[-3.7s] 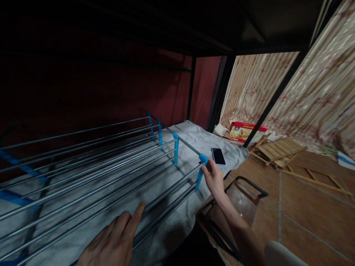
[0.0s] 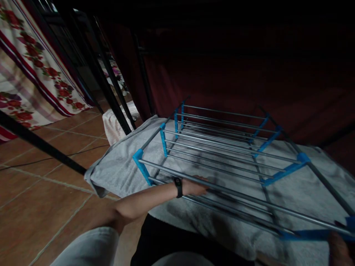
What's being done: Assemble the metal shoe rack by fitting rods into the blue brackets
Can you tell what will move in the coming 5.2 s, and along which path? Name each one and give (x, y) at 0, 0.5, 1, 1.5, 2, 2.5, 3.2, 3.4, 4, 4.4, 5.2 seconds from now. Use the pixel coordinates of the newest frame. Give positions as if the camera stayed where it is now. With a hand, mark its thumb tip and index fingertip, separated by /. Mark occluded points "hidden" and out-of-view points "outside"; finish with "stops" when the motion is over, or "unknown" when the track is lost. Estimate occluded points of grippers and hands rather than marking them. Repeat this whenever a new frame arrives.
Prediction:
metal shoe rack with blue brackets: (227, 163) (219, 160) (214, 145) (219, 146) (220, 146) (219, 146) (219, 146) (219, 147) (220, 148) (219, 148) (214, 156)
left hand: (206, 192)/(205, 189) (208, 185)/(212, 189) unknown

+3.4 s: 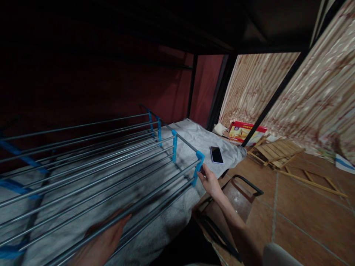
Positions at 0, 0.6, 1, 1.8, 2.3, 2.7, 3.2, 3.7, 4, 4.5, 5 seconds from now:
metal shoe rack with blue brackets: (108, 171) (110, 172) (110, 172) (109, 185) (115, 192) (113, 192) (111, 190) (111, 192) (111, 194) (110, 194) (107, 194)
left hand: (118, 232)/(128, 219) (118, 234)/(130, 219) (121, 229)/(132, 217) (125, 231)/(138, 219) (136, 234)/(142, 227) (136, 230)/(138, 224) outside/(106, 254) outside outside outside outside

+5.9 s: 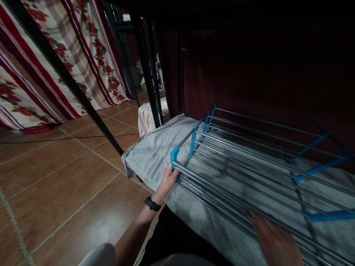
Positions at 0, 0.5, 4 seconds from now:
left hand: (181, 167)/(180, 168) (180, 167)/(180, 165) (220, 199)/(225, 196)

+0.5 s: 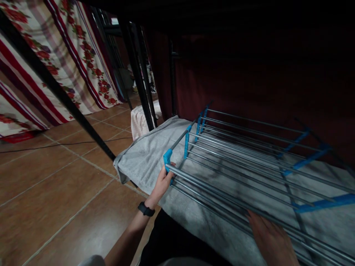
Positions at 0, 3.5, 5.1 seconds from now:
left hand: (175, 169)/(175, 167) (214, 198)/(219, 195) (210, 195)/(215, 192)

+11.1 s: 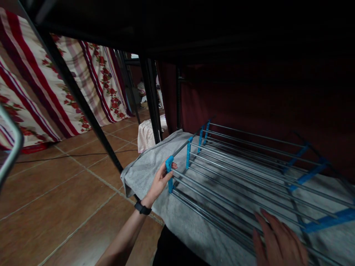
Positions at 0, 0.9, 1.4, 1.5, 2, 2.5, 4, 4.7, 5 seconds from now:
left hand: (175, 171)/(175, 162) (174, 166)/(175, 167) (174, 168)/(174, 168) (174, 168)/(174, 168) (174, 173)/(166, 160) (174, 178)/(174, 172) (175, 191)/(175, 185) (176, 185)/(176, 183) (176, 185)/(176, 184)

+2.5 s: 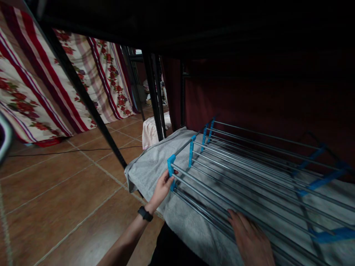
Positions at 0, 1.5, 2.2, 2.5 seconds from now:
left hand: (175, 177)/(176, 171) (176, 189)/(177, 183) (177, 184)/(177, 181) (178, 184)/(177, 183)
right hand: (237, 225)/(230, 213) (226, 227)/(219, 217) stops

